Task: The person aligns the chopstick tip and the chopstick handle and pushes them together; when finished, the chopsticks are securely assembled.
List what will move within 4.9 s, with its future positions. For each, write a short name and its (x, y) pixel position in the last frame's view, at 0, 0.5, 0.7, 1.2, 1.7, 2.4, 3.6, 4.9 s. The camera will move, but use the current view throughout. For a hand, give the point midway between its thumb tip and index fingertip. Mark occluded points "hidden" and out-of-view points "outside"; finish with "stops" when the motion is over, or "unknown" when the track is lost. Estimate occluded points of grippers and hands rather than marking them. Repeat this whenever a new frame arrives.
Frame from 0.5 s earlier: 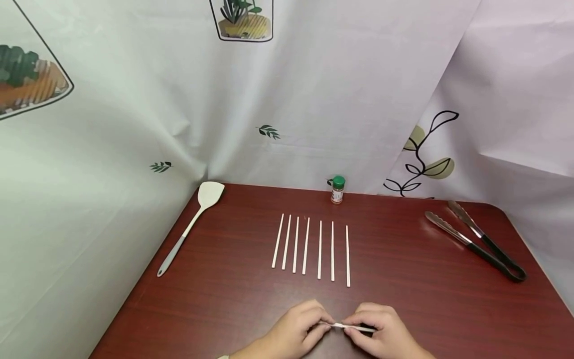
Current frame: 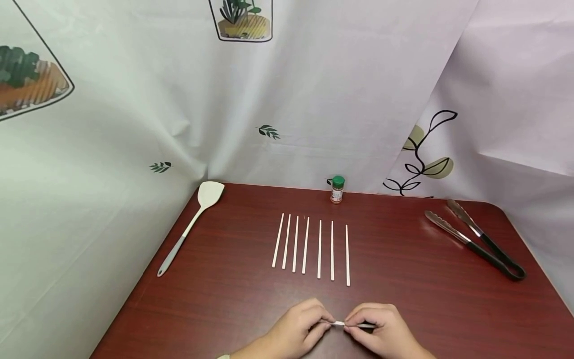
white chopstick: (341, 324) (342, 322) (342, 322) (351, 309) (358, 307) (369, 296) (367, 269) (362, 256)
left hand: (330, 329) (334, 329) (333, 328) (334, 325) (347, 344) (372, 336) (370, 293) (365, 283)
right hand: (344, 334) (343, 333) (343, 333) (362, 310) (370, 283) (363, 264) (359, 244) (358, 245)

